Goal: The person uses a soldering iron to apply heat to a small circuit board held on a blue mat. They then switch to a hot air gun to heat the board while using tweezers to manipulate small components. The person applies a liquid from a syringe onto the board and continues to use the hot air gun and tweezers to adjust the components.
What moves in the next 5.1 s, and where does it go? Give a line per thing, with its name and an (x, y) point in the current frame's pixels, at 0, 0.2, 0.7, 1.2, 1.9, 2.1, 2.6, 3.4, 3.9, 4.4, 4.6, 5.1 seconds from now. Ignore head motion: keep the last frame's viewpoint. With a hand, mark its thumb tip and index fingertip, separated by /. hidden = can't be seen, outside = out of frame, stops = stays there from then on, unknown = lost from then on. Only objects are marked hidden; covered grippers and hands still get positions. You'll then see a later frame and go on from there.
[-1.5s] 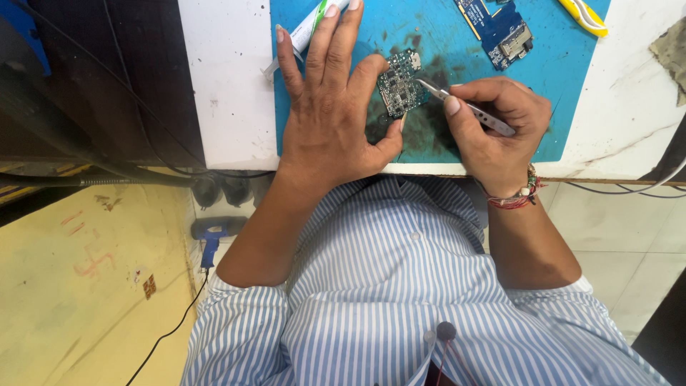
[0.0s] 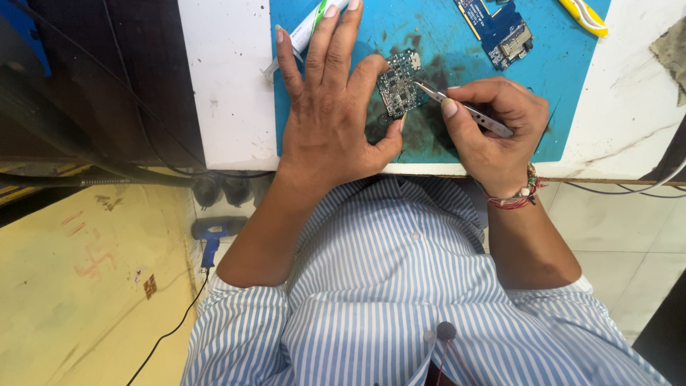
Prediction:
curved metal tweezers: (463, 108) (463, 109) (466, 107) (466, 107) (450, 119) stops
right hand: (451, 103)/(457, 94) (451, 102)/(457, 95) (450, 100)/(457, 97) (450, 100)/(458, 97) (442, 114)/(444, 104) stops

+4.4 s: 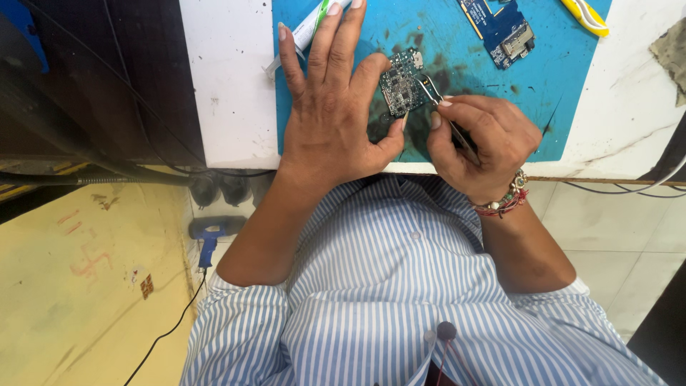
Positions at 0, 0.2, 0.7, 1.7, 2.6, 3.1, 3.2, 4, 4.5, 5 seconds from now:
curved metal tweezers: (449, 120) (449, 120) (450, 122) (451, 122) (448, 122) (448, 121) (448, 120) (452, 124) (470, 97) (467, 67)
right hand: (442, 115)/(445, 107) (442, 116)/(445, 108) (442, 116)/(445, 108) (442, 116)/(447, 108) (439, 117)/(444, 109) (439, 117)/(444, 109) (438, 117)/(443, 108) (446, 116)/(451, 110) (459, 90)/(470, 78) (452, 67)/(464, 49)

